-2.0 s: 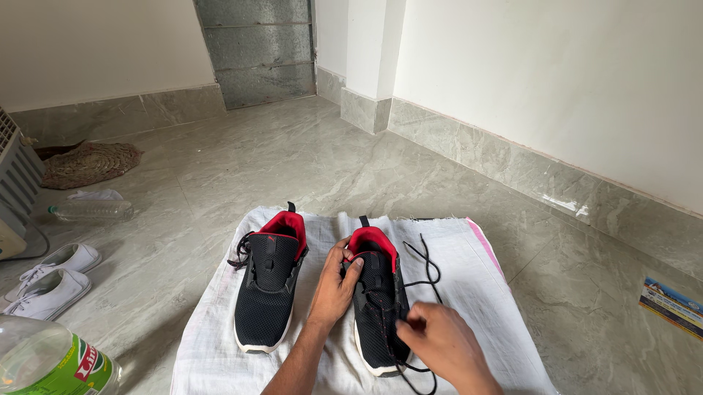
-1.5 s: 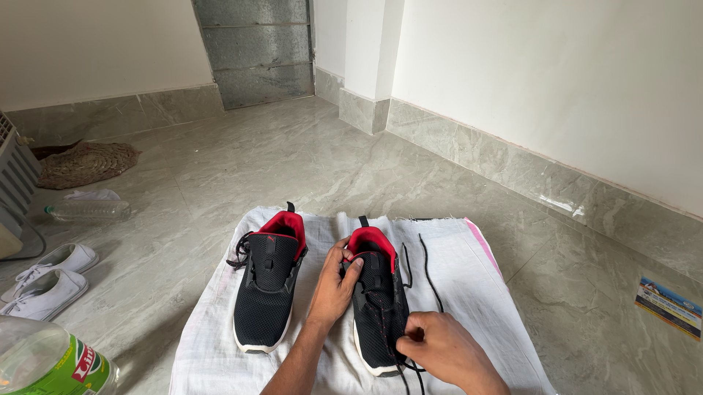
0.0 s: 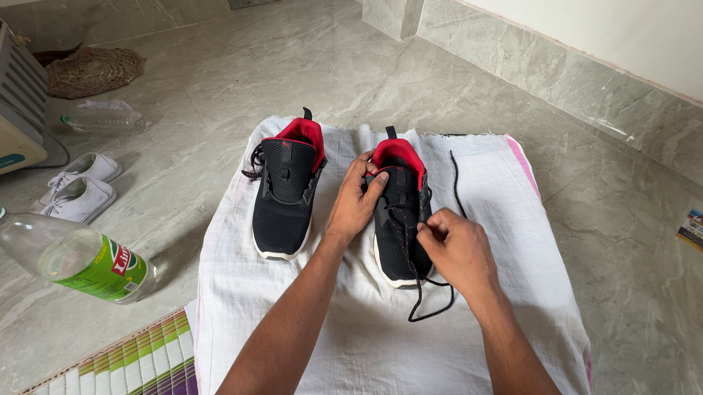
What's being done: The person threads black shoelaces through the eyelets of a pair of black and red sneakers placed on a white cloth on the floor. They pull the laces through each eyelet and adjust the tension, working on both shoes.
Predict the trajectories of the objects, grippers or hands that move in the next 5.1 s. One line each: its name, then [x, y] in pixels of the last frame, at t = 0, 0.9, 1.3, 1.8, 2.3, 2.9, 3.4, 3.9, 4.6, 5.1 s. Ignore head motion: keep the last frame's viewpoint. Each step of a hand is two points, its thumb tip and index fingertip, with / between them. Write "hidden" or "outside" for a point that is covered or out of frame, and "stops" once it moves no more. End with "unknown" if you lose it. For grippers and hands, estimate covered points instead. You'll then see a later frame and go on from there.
black shoelace: [424, 241] [420, 235] [424, 260] [421, 248] [439, 263] [448, 225] [418, 225] [424, 212] [428, 194] [430, 197]
right hand: [421, 228]/[427, 233] [418, 224]/[430, 234] [423, 258]/[434, 265] [420, 232]/[428, 236] [432, 256]/[438, 265] [452, 232]/[446, 229] [401, 236]/[406, 239] [417, 209]/[412, 210] [391, 229]/[395, 219] [388, 236]/[401, 223]

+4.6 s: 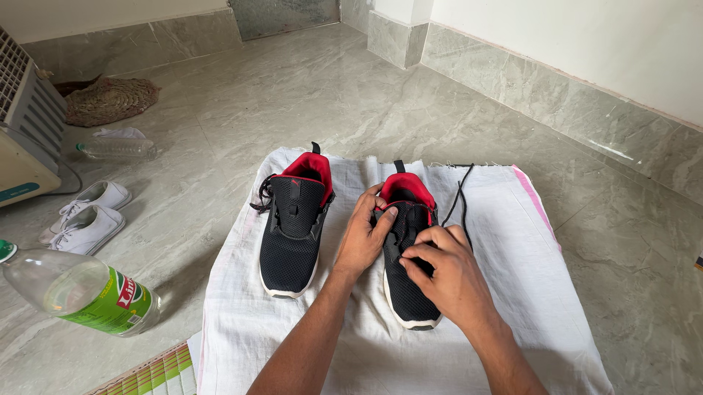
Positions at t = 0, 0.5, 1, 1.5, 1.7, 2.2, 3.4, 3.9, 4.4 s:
black shoelace: [439, 230] [442, 234] [441, 244] [433, 260] [406, 277] [408, 285] [394, 295] [374, 313] [381, 301]
left hand: [394, 210]/[386, 209] [393, 209]/[386, 208] [394, 209]/[387, 208] [393, 210]/[388, 208] [394, 210]/[387, 208] [395, 210]/[388, 208] [400, 275]/[389, 283] [365, 294]/[356, 316] [394, 286]/[391, 283]
right hand: [401, 267]/[405, 256] [399, 275]/[412, 260] [397, 282]/[416, 280] [402, 317]/[413, 315] [394, 270]/[413, 273] [400, 288]/[417, 288] [422, 260]/[424, 241] [422, 251]/[433, 227] [421, 252]/[428, 229]

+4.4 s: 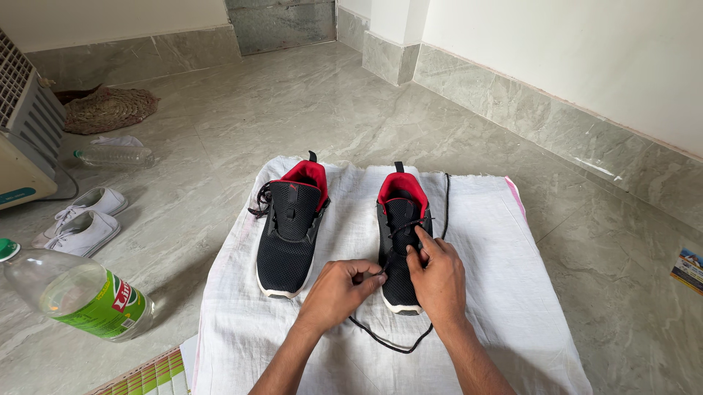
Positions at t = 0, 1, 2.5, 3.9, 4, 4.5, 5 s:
black shoelace: [371, 296] [372, 295] [456, 321] [476, 216] [469, 221] [461, 207] [477, 213]
left hand: [383, 282]/[381, 280] [375, 278]/[376, 289] [465, 331]/[461, 251] [501, 234]/[475, 250] [461, 198]/[473, 235] [470, 191]/[466, 215] [505, 218]/[467, 228]
right hand: [409, 252]/[416, 230] [410, 250]/[415, 230] [475, 357]/[484, 358] [509, 233]/[504, 217] [510, 235]/[496, 224] [460, 253]/[447, 265] [500, 229]/[478, 212]

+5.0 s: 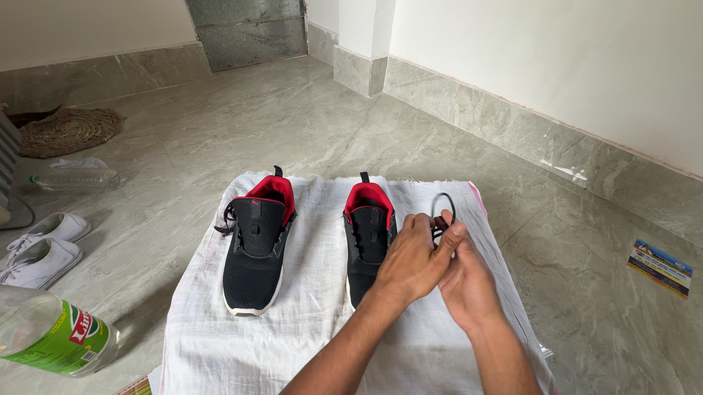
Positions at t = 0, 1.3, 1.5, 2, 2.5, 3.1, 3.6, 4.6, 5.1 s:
black and red sneaker: [369, 244] [369, 244] [370, 246] [376, 245] [385, 250] [412, 244] [450, 252] [444, 252] [444, 252]
black and red sneaker: [257, 245] [257, 245] [257, 245] [257, 245] [257, 245] [257, 245] [257, 245] [265, 242] [306, 236]
black shoelace: [442, 219] [479, 211] stops
left hand: [463, 224]/[432, 235] [376, 241]/[336, 219] [398, 263]/[334, 216] [397, 280]/[343, 211] [379, 247]/[351, 219] [383, 232]/[374, 219] [432, 243]/[415, 227] [294, 286]/[231, 235] [328, 282]/[263, 237]
right hand: [463, 234]/[442, 218] [479, 230]/[478, 197] [485, 244]/[486, 215] [486, 247]/[484, 228] [484, 243]/[482, 231] [492, 241]/[491, 230] [494, 244]/[493, 232] [425, 248]/[440, 227] [355, 284]/[362, 258]

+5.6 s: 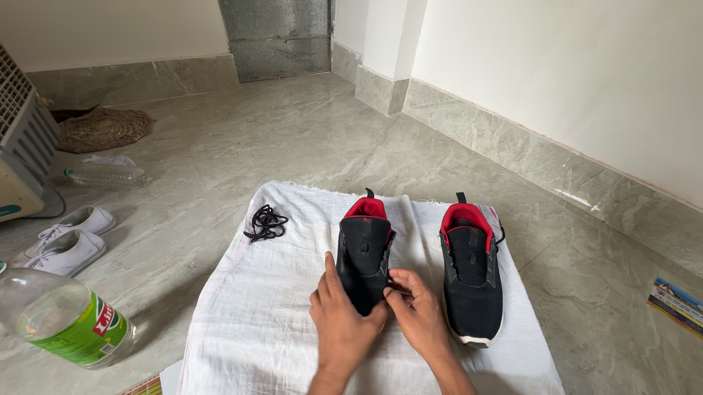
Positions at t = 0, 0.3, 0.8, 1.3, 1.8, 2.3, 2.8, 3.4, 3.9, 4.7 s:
black shoelace: [266, 224] [266, 224] [266, 224] [276, 216] [333, 268] [363, 326] [360, 266] [318, 261] [321, 274] [305, 286]
left hand: [382, 304]/[324, 258] [352, 292]/[317, 250] [287, 254]/[272, 231] [273, 218]/[269, 211] [338, 247]/[349, 243] [261, 218]/[274, 215] [363, 277]/[368, 264] [357, 270]/[359, 251] [330, 253]/[317, 241] [328, 240]/[328, 224]
right hand: [388, 291]/[392, 273] [383, 288]/[390, 267] [398, 282]/[399, 269] [396, 283]/[395, 270] [361, 292]/[359, 264] [474, 239]/[458, 233] [380, 281]/[376, 273] [366, 284]/[363, 271] [398, 279]/[394, 266] [388, 270]/[383, 269]

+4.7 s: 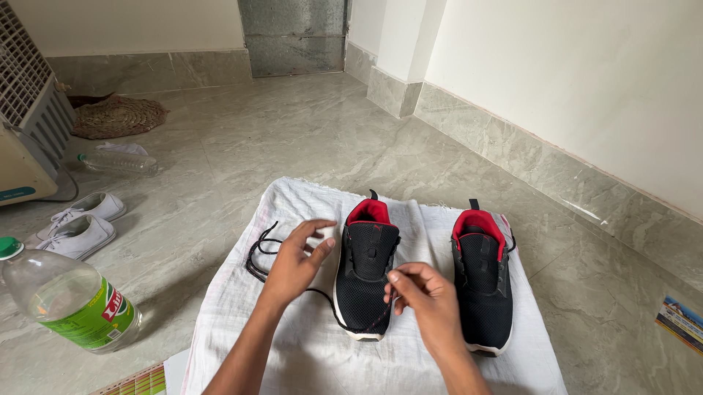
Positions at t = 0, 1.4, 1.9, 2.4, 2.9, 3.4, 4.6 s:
black shoelace: [313, 289] [290, 277] [288, 277] [288, 278] [288, 280] [284, 280] [281, 272]
left hand: [336, 243]/[337, 226] [339, 244]/[352, 220] [342, 243]/[343, 237] [341, 245]/[338, 239] [343, 249]/[342, 244] [343, 249]/[345, 241] [353, 230]/[345, 232]
right hand: [396, 276]/[390, 275] [358, 279]/[359, 282] [350, 273]/[356, 271] [342, 270]/[350, 266] [348, 261]/[355, 267] [367, 249]/[365, 249] [366, 255]/[374, 254]

